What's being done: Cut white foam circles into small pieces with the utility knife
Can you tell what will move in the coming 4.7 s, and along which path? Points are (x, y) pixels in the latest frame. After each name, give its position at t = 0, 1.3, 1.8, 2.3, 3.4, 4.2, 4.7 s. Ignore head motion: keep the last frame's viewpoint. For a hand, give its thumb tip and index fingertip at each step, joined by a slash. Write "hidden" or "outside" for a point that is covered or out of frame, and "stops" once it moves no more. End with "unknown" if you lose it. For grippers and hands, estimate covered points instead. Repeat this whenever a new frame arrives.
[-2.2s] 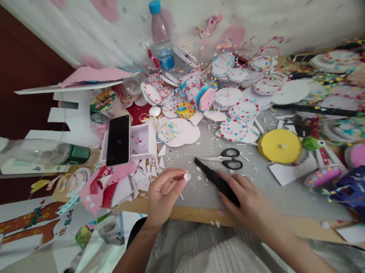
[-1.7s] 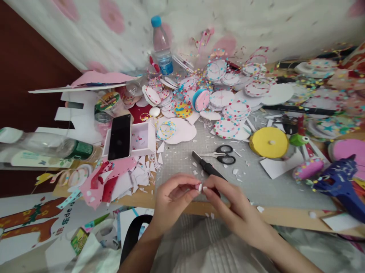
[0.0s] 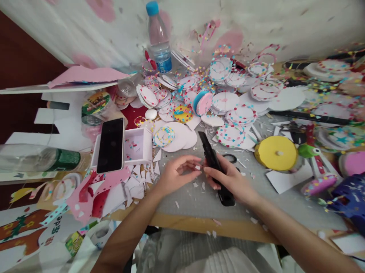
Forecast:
small white foam piece: (198, 168) (201, 171) (204, 173) (206, 175) (202, 170) (199, 170) (203, 172)
left hand: (200, 173)/(201, 160) (201, 175)/(204, 169) (202, 176)/(206, 171) (203, 178)/(207, 173) (200, 176)/(201, 170) (201, 176)/(198, 170) (203, 178)/(203, 173)
right hand: (203, 166)/(205, 164) (202, 170)/(205, 166) (203, 175)/(206, 167) (205, 177)/(207, 168) (206, 172)/(208, 167) (203, 168)/(207, 167) (203, 170)/(208, 179)

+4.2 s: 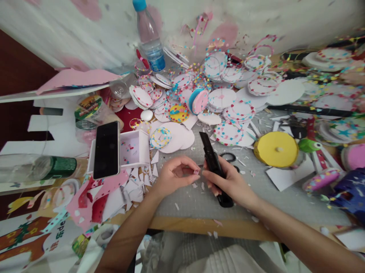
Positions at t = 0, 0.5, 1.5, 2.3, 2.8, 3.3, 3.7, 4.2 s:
black utility knife: (214, 168) (213, 171) (214, 171) (210, 189) (207, 204) (210, 201) (210, 200) (208, 204)
small white foam piece: (197, 172) (201, 174) (199, 173) (175, 189) (174, 187) (175, 183) (178, 182) (179, 181)
left hand: (199, 178)/(196, 172) (201, 179)/(201, 174) (201, 178)/(198, 173) (174, 188)/(175, 186) (171, 190)/(175, 187) (173, 187)/(177, 181) (174, 186)/(179, 181) (177, 184)/(180, 180)
right hand: (201, 170)/(205, 168) (200, 171)/(206, 180) (200, 173)/(205, 176) (201, 192)/(204, 192) (203, 209)/(197, 193) (203, 206)/(198, 194) (203, 205)/(199, 194) (205, 208)/(200, 188)

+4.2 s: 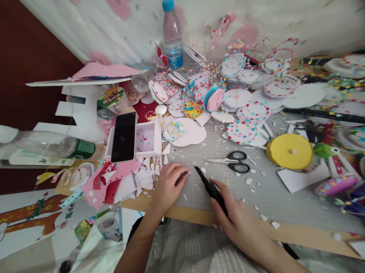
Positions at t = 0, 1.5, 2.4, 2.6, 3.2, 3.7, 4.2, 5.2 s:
black utility knife: (216, 196) (211, 196) (213, 194) (209, 198) (211, 194) stops
right hand: (214, 199)/(209, 181) (211, 200)/(206, 190) (214, 201)/(207, 178) (211, 205)/(202, 180) stops

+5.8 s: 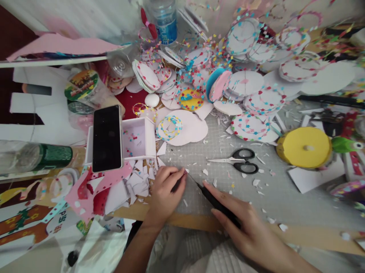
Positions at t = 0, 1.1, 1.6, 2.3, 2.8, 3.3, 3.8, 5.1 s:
black utility knife: (215, 202) (213, 202) (215, 200) (214, 200) (217, 190) (220, 173) (223, 184) (227, 183)
small white foam piece: (187, 171) (187, 171) (187, 171) (187, 171) (185, 174) (194, 217) (210, 205) (228, 182)
left hand: (183, 176)/(187, 170) (184, 176)/(188, 171) (184, 176)/(188, 171) (184, 176)/(189, 171) (183, 178)/(187, 174) (194, 226)/(189, 210) (210, 212)/(205, 200) (229, 184)/(220, 180)
right hand: (217, 210)/(205, 184) (215, 210)/(203, 183) (216, 207)/(204, 182) (215, 207)/(203, 182) (224, 207)/(213, 182) (236, 199)/(226, 177) (226, 211)/(215, 197) (264, 201)/(258, 193)

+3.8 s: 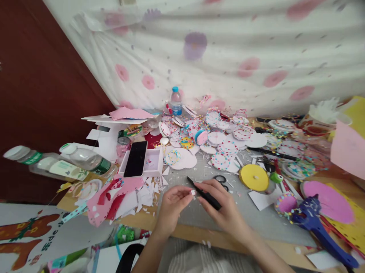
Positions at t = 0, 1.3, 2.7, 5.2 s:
small white foam piece: (193, 193) (202, 180) hidden hidden
yellow foam disc: (254, 177) (254, 177) (254, 176) (252, 162)
left hand: (192, 194)/(191, 191) (201, 179)/(199, 180) (169, 172)/(164, 187) (150, 189)/(168, 188)
right hand: (201, 197)/(195, 186) (222, 195)/(217, 187) (255, 175)/(251, 176) (208, 135)/(205, 138)

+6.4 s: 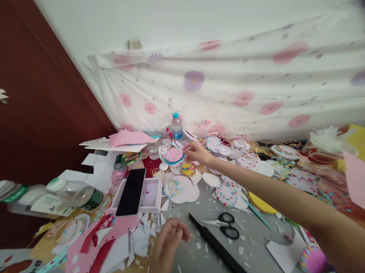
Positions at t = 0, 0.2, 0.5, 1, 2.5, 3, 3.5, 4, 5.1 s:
pink and blue round foam ornament: (175, 156) (172, 167) stops
white foam disc with beaded wire: (214, 143) (214, 143) (214, 143) (214, 143) (241, 138) (223, 181) (221, 218) (236, 237) (236, 259)
left hand: (182, 227)/(186, 229) (177, 228)/(181, 233) (171, 223)/(169, 241) unknown
right hand: (183, 150)/(182, 150) (188, 149)/(187, 148) (240, 139)/(237, 141) (224, 150)/(223, 144) (249, 140)/(243, 139) (232, 180)/(229, 180) (229, 217)/(219, 212) (240, 241)/(230, 223) (251, 270)/(250, 261)

